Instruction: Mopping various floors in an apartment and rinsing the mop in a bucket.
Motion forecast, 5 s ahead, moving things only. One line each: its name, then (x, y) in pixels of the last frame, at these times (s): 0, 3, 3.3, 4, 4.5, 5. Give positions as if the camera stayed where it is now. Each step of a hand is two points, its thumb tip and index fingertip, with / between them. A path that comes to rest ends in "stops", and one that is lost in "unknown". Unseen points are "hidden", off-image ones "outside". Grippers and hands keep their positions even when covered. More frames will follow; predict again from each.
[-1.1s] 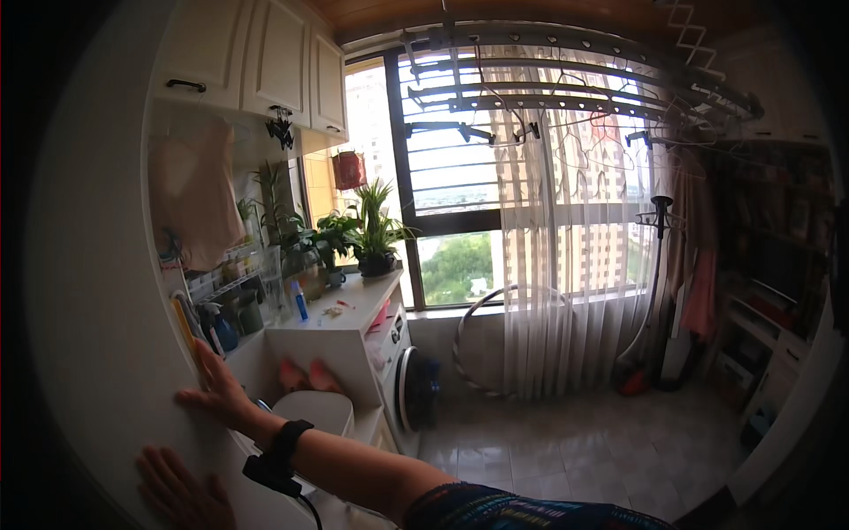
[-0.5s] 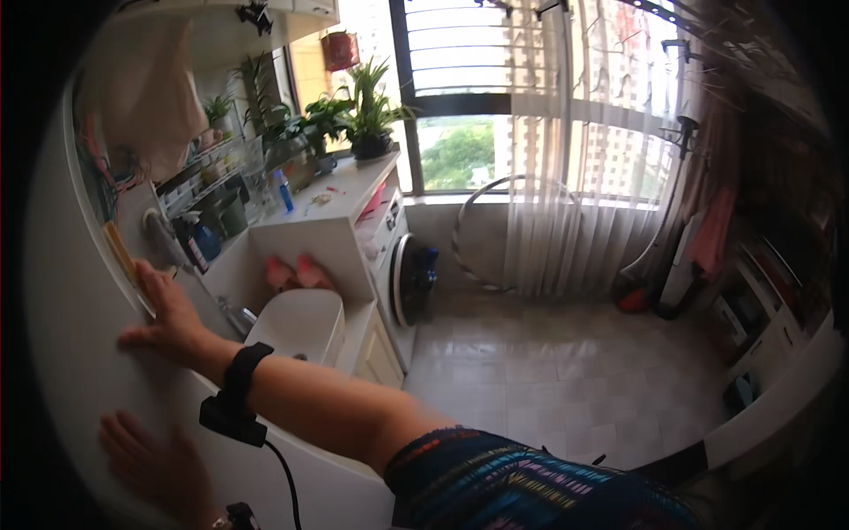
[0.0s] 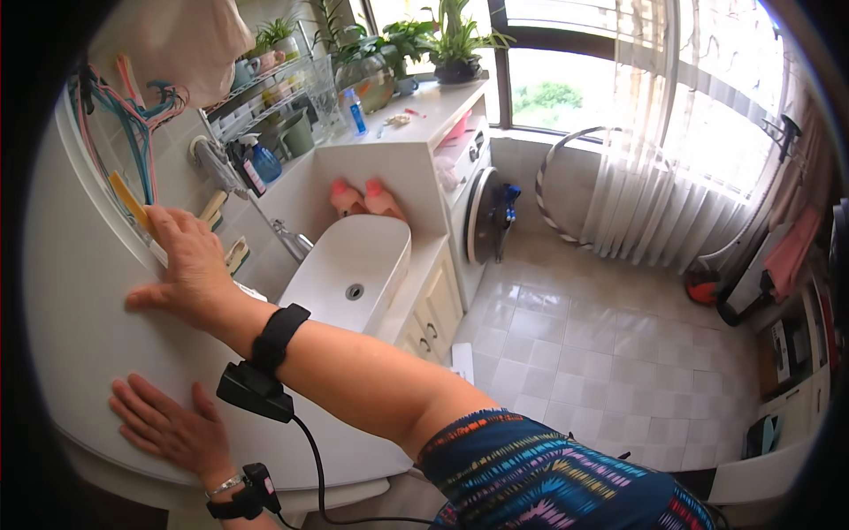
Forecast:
white flat mop with metal handle: (252, 294) (479, 387) (521, 400) (557, 313) (514, 370) (465, 472)
right hand: (143, 307)/(156, 203) (465, 375)/(457, 381) (473, 387)/(466, 388) (541, 322)/(537, 325) (491, 385)/(485, 388) (436, 471)/(434, 473)

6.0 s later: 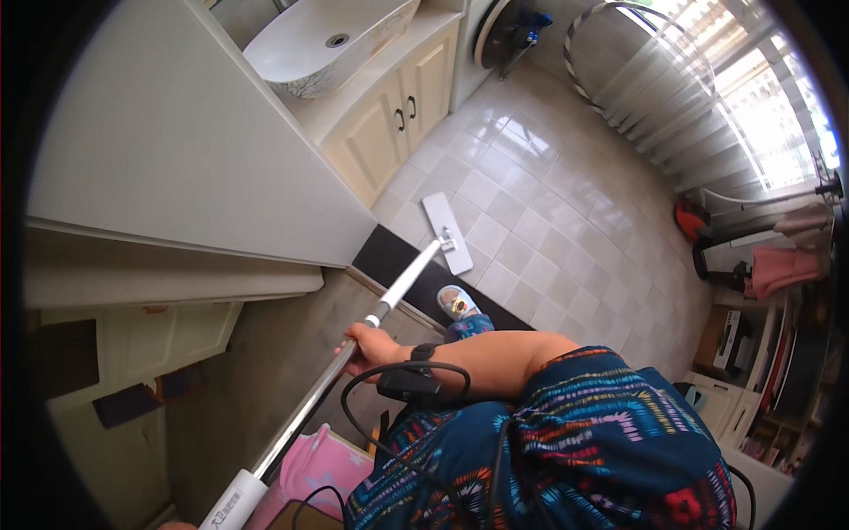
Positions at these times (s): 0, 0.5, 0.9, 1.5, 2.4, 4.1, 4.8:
white flat mop with metal handle: (373, 321) (387, 276) (389, 276) (362, 380) (454, 301) (422, 383) (365, 454)
right hand: (347, 324)/(348, 329) (369, 282)/(374, 294) (381, 279)/(374, 281) (366, 343)/(369, 346) (412, 296)/(414, 299) (394, 347)/(399, 351) (356, 413)/(358, 421)

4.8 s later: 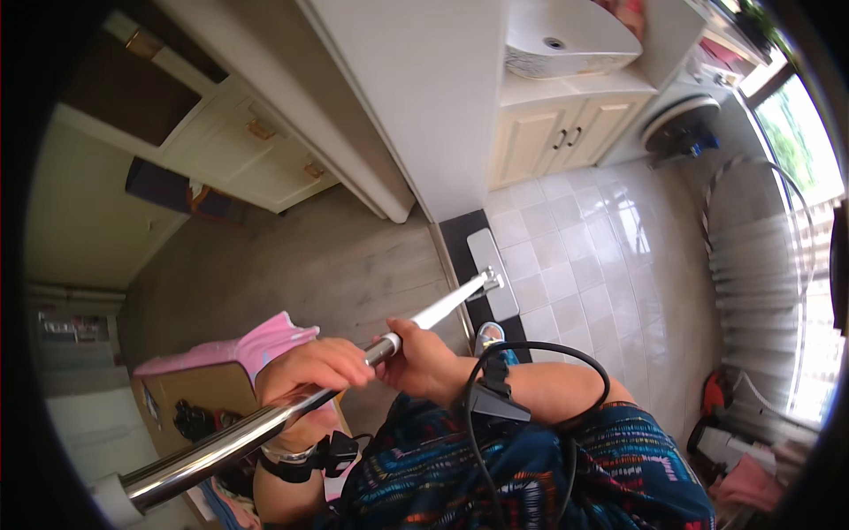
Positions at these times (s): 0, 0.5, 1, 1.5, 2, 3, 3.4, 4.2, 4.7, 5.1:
white flat mop with metal handle: (391, 343) (198, 412) (145, 390) (121, 316) (112, 323) (93, 337) (88, 343) (80, 355) stops
left hand: (346, 422)/(341, 380) (159, 457)/(179, 462) (124, 435)/(139, 442) (96, 355)/(106, 363) (90, 353)/(98, 360) (77, 351)/(82, 356) (78, 356)/(82, 360) (65, 366)/(69, 370) (70, 361)/(73, 364) (72, 364)/(74, 365)
right hand: (394, 315)/(388, 324) (311, 298)/(312, 310) (216, 216)/(216, 220) (174, 151)/(175, 153) (137, 184)/(138, 186) (86, 245)/(86, 246) (82, 270)/(82, 270) (65, 284)/(66, 285) (68, 286)/(68, 287) (66, 294)/(66, 295)

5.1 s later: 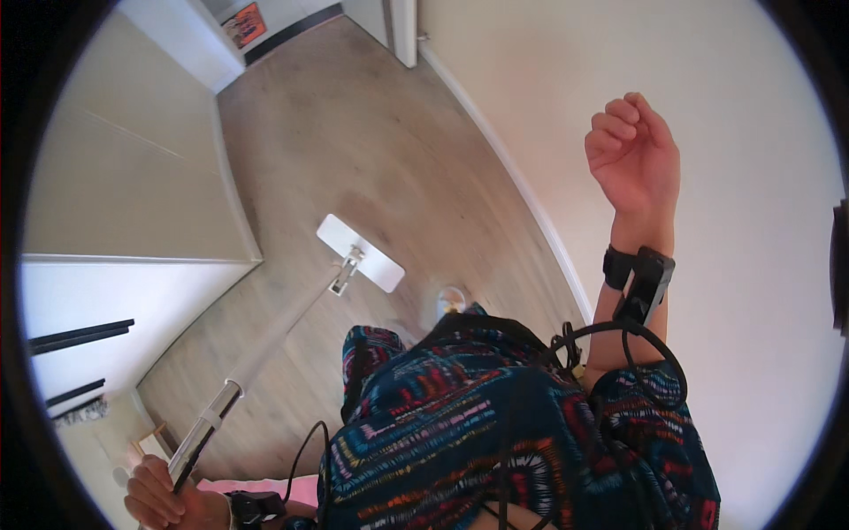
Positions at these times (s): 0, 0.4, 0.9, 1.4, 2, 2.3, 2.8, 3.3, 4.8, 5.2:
white flat mop with metal handle: (214, 416) (163, 234) (173, 53) (187, 8) outside outside outside outside (153, 14) (155, 14)
left hand: (133, 499)/(165, 518) (92, 281)/(103, 297) (128, 59)/(127, 75) (160, 10)/(157, 22) outside outside outside outside (150, 15)/(148, 16) outside
right hand: (637, 100)/(636, 101) (423, 35)/(420, 37) outside outside outside outside outside outside (156, 11)/(157, 11) (163, 33)/(165, 32)

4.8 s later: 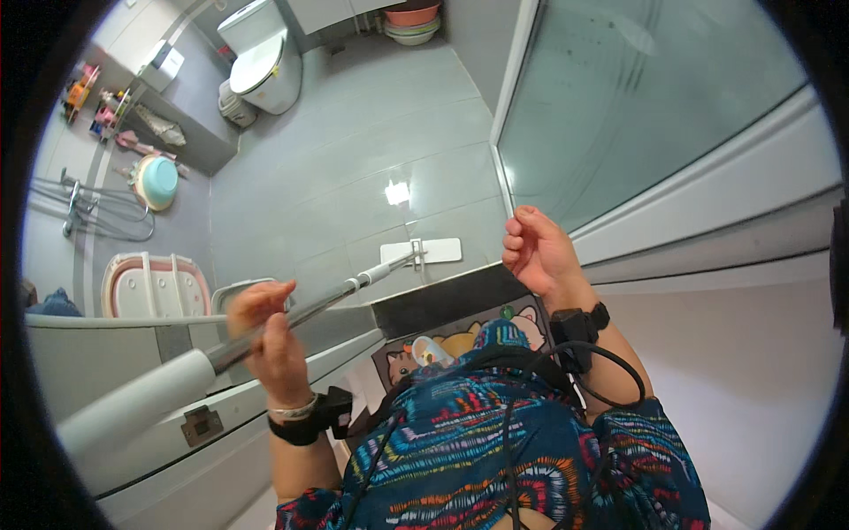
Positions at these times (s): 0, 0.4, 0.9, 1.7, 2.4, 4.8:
white flat mop with metal handle: (353, 284) (346, 306) (410, 324) (389, 244) (415, 143) (375, 187)
left hand: (275, 308)/(272, 291) outside/(148, 489) unknown
right hand: (524, 209)/(525, 212) (407, 277)/(410, 287) (394, 331)/(399, 337) (385, 250)/(388, 259) (402, 161)/(401, 169) (366, 186)/(369, 189)

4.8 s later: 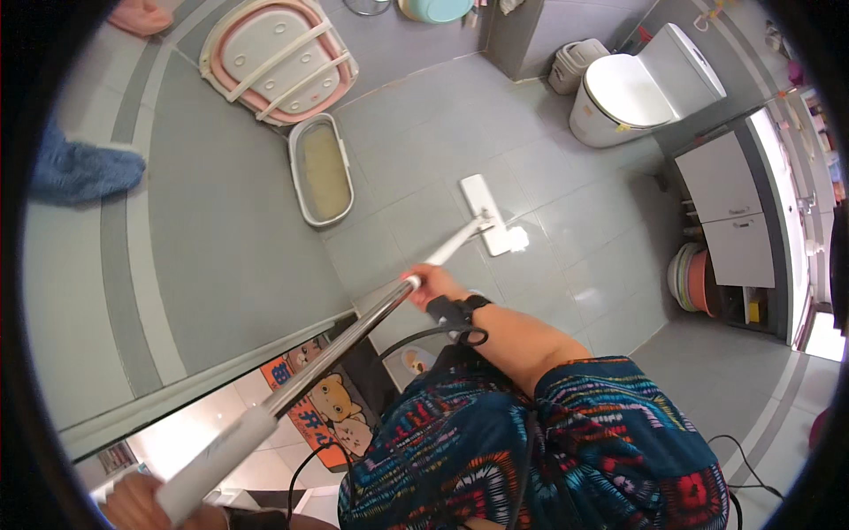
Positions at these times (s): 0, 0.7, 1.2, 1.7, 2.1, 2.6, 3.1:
white flat mop with metal handle: (413, 282) (449, 202) (261, 270) (263, 246) (221, 158) (229, 131) (218, 169)
right hand: (411, 268)/(408, 275) (453, 211)/(453, 213) (248, 247)/(258, 253) (248, 243)/(257, 244) (252, 211)/(256, 212) (262, 186)/(263, 190) (260, 213)/(259, 220)

